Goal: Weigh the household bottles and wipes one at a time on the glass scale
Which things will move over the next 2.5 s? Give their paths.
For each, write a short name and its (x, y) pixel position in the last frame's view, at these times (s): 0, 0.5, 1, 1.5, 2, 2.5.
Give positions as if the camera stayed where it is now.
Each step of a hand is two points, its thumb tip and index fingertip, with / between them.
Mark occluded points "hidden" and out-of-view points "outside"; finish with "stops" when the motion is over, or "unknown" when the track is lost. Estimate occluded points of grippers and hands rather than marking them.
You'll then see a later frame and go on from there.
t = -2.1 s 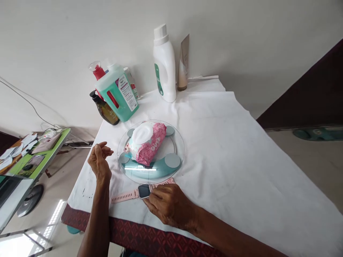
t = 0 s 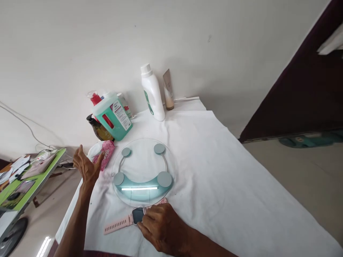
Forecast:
white detergent bottle: (153, 95) (153, 85) (151, 87) (133, 95) (122, 139) (124, 138)
left hand: (106, 150)/(85, 143) (169, 97)/(151, 94) (158, 85)/(157, 93) (126, 87)/(123, 105) (108, 139)/(106, 158) unknown
right hand: (141, 221)/(150, 230) (132, 218)/(147, 221) unknown

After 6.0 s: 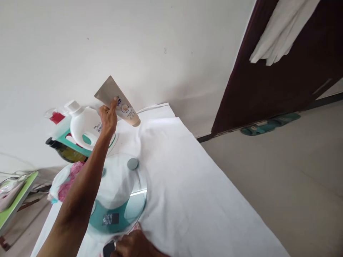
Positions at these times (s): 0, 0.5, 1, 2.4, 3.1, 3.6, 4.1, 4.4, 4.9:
white detergent bottle: (87, 127) (87, 127) (87, 127) (87, 127) (87, 127) (87, 127) (88, 137) (96, 132) (108, 126)
beige conditioner tube: (118, 101) (72, 175) (78, 179) (90, 169) (42, 186) (52, 188) (51, 191) stops
left hand: (115, 98)/(116, 109) (73, 169)/(81, 174) (72, 190)/(85, 181) (100, 174)/(102, 173) (55, 184)/(60, 187) (62, 187)/(57, 187) (30, 210)/(47, 200) (68, 203)/(52, 188) (78, 194)/(64, 182)
right hand: outside outside outside outside outside outside (68, 159)/(80, 151) (75, 143)/(84, 146) (90, 126)/(101, 135)

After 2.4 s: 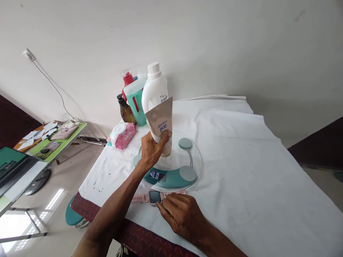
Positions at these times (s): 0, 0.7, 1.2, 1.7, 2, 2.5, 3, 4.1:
white detergent bottle: (155, 93) (155, 93) (155, 93) (151, 101) (156, 100) (173, 96) (184, 108) (191, 123)
beige conditioner tube: (161, 126) (114, 126) (120, 131) stops
left hand: (170, 133)/(166, 134) (122, 128)/(121, 133) (126, 133)/(119, 132) (106, 138)/(112, 138) (129, 146)/(117, 130) (133, 144)/(122, 131) stops
right hand: (159, 201)/(165, 214) (159, 199)/(167, 214) (158, 203)/(165, 219) (135, 112)/(144, 110) (140, 102)/(145, 108) (167, 87)/(175, 99) (178, 98)/(195, 123) (239, 153)/(231, 171)

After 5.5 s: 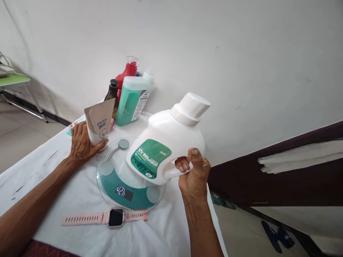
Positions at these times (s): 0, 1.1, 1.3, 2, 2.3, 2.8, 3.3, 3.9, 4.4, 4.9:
white detergent bottle: (166, 145) (196, 119) (202, 115) stops
green detergent bottle: (134, 99) (134, 99) (134, 99) (143, 107) (147, 110) (179, 116) (168, 146) (166, 148) (170, 147) (164, 147)
left hand: (106, 140)/(95, 128) (105, 140)/(96, 134) (105, 140)/(97, 128) (107, 140)/(99, 124) (107, 140)/(98, 123) (108, 145)/(91, 122) (110, 150)/(108, 158) (114, 158)/(116, 148) (113, 157)/(115, 147) (113, 157)/(113, 147)
right hand: (190, 147)/(192, 163) (222, 115)/(212, 122) (206, 107)/(212, 114) unknown

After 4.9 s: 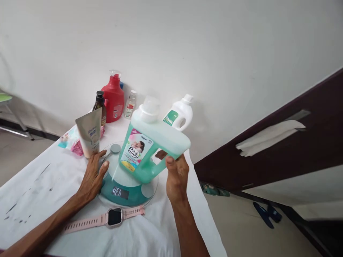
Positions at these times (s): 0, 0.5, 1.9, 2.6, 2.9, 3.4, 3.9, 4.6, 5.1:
green detergent bottle: (150, 145) (163, 130) (162, 114) stops
small clear bottle: (130, 105) (130, 105) (131, 106) (144, 112) (144, 137) (138, 150) (140, 149) (140, 149) (154, 142)
right hand: (170, 156)/(165, 152) (184, 119)/(181, 135) (131, 97)/(137, 96) (142, 105)/(146, 107) (141, 126)/(145, 126) (136, 145)/(143, 136) (170, 161)/(171, 165) (151, 161)/(161, 153) (144, 141)/(154, 139)

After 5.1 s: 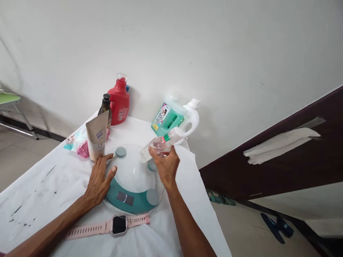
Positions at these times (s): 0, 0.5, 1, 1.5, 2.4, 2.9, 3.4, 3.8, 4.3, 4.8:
beige conditioner tube: (97, 136) (97, 136) (97, 136) (99, 137) (144, 150) (146, 150) (146, 150) (146, 150) (164, 133) (163, 129)
small clear bottle: (160, 146) (177, 132) (174, 135) stops
right hand: (150, 145)/(160, 143) (169, 133)/(179, 133) (140, 135)/(156, 127) (85, 135)/(105, 123) (137, 155)/(154, 138) (173, 175)/(170, 179) (169, 174)/(168, 178) (143, 166)/(160, 151) (144, 136)/(159, 131) (153, 129)/(163, 128)

